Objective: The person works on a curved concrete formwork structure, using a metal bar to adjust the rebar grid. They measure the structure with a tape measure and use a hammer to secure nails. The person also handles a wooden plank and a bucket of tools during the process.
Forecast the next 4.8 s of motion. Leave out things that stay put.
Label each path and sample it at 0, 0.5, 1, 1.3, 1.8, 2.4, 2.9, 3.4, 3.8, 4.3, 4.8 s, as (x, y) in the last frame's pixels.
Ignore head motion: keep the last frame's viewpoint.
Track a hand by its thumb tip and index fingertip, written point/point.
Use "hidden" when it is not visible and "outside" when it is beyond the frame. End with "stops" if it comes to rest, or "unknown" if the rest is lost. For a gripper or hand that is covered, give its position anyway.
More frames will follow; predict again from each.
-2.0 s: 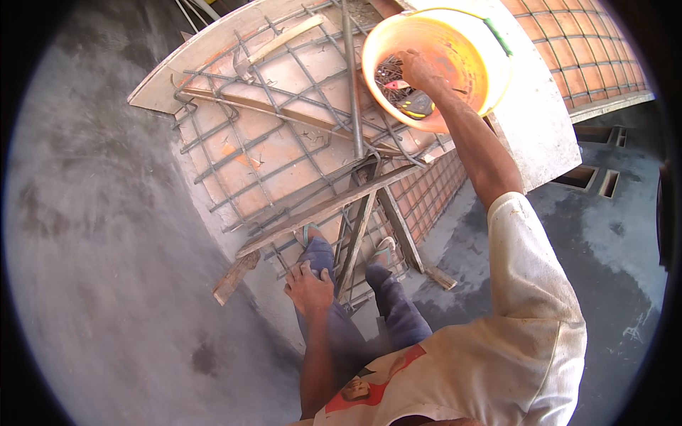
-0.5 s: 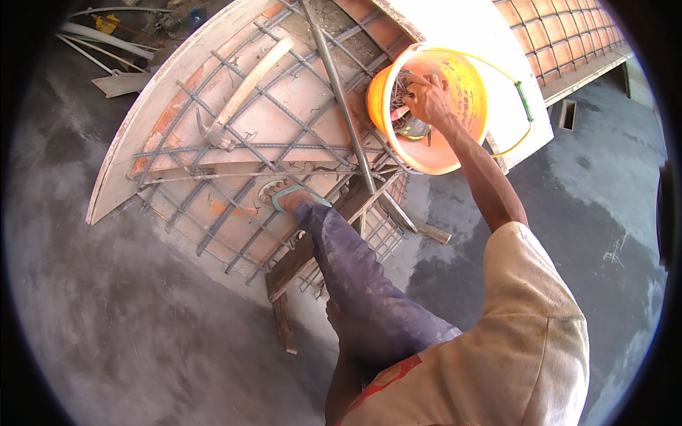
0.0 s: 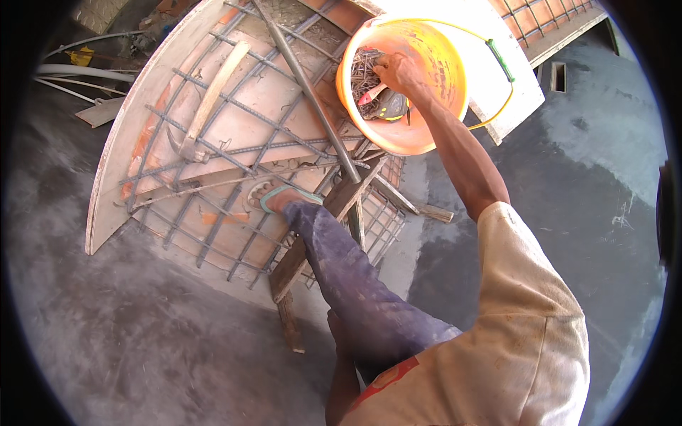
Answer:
yellow and black tape measure: (392, 105) (392, 105) (392, 105) (392, 105) (392, 95) (391, 81) (355, 186) (234, 268) (199, 281) (182, 268) (163, 291)
left hand: (354, 312)/(343, 303) (346, 316)/(335, 311) (335, 313)/(331, 310) (337, 313)/(333, 309) (344, 308)/(339, 306) (342, 295)/(338, 291) (283, 264)/(280, 241) (215, 284)/(217, 258) (192, 276)/(198, 270) (179, 258)/(174, 261) (163, 282)/(147, 284)
right hand: (376, 68)/(377, 64) (380, 54)/(379, 58) (397, 56)/(391, 56) (402, 52)/(393, 53) (387, 106)/(388, 95) (387, 97)/(391, 85) (351, 187)/(364, 151) (246, 245)/(229, 229) (221, 238)/(212, 236) (171, 261)/(187, 251) (140, 247)/(145, 255)

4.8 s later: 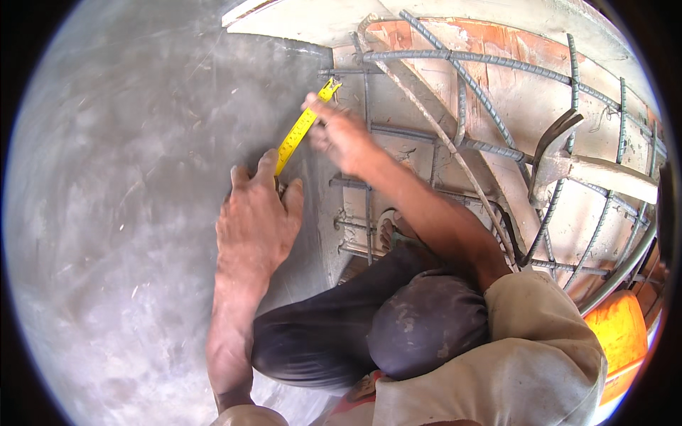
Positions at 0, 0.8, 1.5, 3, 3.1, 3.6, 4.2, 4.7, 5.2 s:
yellow and black tape measure: (274, 179) (145, 75) (209, 66) (187, 66) (176, 64) (176, 61) (200, 61) (200, 60) (212, 55)
steel nail: hidden hidden (346, 128) (334, 121) (331, 115) (339, 78) hidden hidden hidden
left hand: (291, 187)/(266, 156) (151, 80)/(170, 49) (203, 76)/(214, 56) (177, 91)/(201, 52) (167, 91)/(191, 48) (169, 90)/(194, 45) (191, 79)/(210, 46) (187, 71)/(202, 51) (201, 65)/(211, 52)
right hand: (310, 96)/(304, 109) (313, 119)/(308, 141) (337, 132)/(336, 133) (344, 132)/(334, 117) (339, 123)/(330, 110) (344, 91)/(341, 77) (317, 80)/(323, 81) (309, 70)/(312, 76) (317, 68)/(321, 69)

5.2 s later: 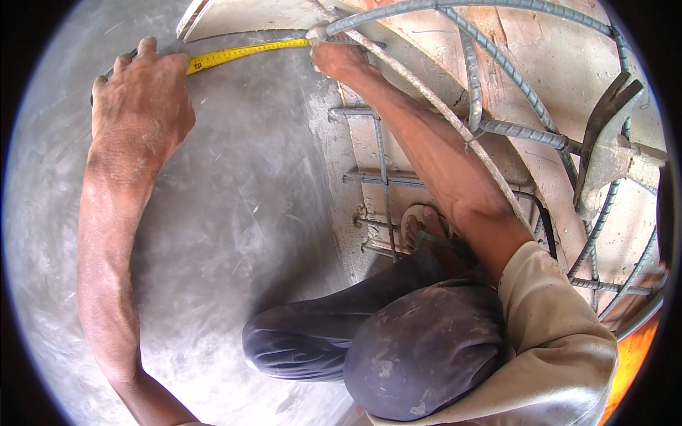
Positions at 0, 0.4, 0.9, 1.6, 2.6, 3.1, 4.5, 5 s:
yellow and black tape measure: (170, 76) (178, 75) (189, 107) (203, 106) (195, 125) (213, 110) (291, 269) hidden
left hand: (158, 90)/(169, 73) (165, 87)/(176, 70) (183, 135)/(184, 113) (201, 129)/(198, 115) (193, 148)/(190, 130) (204, 143)/(198, 122) (322, 345)/(331, 0) unknown
right hand: (312, 57)/(319, 58) (321, 56)/(325, 52) (337, 48)/(338, 37) (339, 46)/(342, 40) (314, 50)/(320, 51) (322, 43)/(321, 43) unknown

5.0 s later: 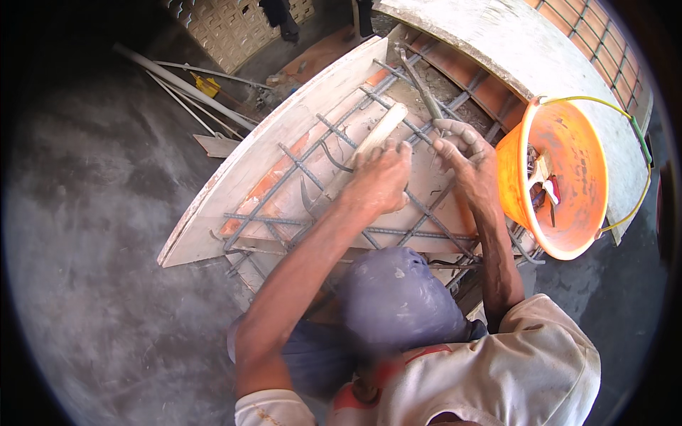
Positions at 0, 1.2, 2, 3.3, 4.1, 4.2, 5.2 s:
claw hammer with wooden handle: (368, 145) (368, 145) (368, 145) (368, 145) (365, 159) (363, 156) (278, 272)
left hand: (397, 197)/(397, 149) (296, 188)/(294, 182) (359, 149)/(350, 138) (394, 183)/(398, 167) (230, 271)/(231, 267) (234, 275)/(235, 270) (233, 251)/(236, 248)
right hand: (437, 143)/(438, 123) (345, 175)/(339, 150) (533, 155)/(532, 154) (463, 181)/(467, 170) (373, 158)/(348, 152) (372, 156)/(347, 149) (275, 283)/(272, 268)

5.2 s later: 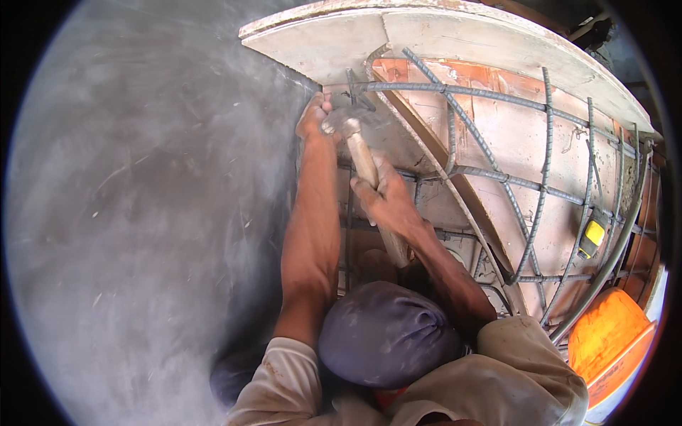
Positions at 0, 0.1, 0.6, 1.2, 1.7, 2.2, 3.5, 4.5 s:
claw hammer with wooden handle: (365, 168) (364, 164) (370, 163) (367, 156) (359, 153) (364, 139) (349, 124) (347, 129)
left hand: (320, 94)/(326, 93) (319, 90)/(325, 89) (309, 86)/(317, 84) (315, 90)/(318, 86) (307, 89)/(307, 85) (310, 92)/(313, 87) (307, 91)/(311, 90) (303, 92)/(306, 92)
right hand: (356, 182)/(363, 157) (353, 175)/(360, 147) (363, 174)/(368, 142) (358, 163)/(363, 141) (349, 144)/(345, 139) (357, 158)/(351, 149) (342, 125)/(342, 134) (341, 131)/(344, 141)

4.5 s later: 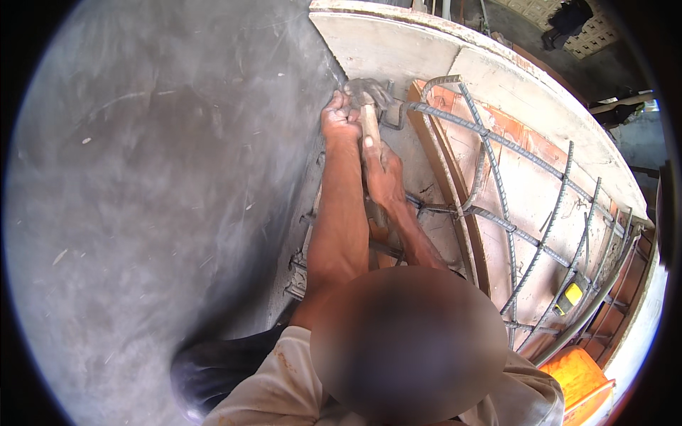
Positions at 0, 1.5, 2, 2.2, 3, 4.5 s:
claw hammer with wooden handle: (372, 138) (366, 169) (365, 153) (352, 146) (362, 147) (370, 137)
steel nail: (343, 91) hidden hidden (333, 143) (332, 138) (332, 134)
left hand: (336, 88)/(339, 89) (333, 85)/(333, 82) (335, 140)/(332, 130) (320, 146)/(322, 136) (322, 143)/(324, 135) (319, 137)/(323, 129)
right hand: (368, 139)/(364, 149) (357, 178)/(354, 187) (362, 159)/(343, 170) (351, 149)/(336, 166) (361, 150)/(342, 169) (362, 134)/(348, 152)

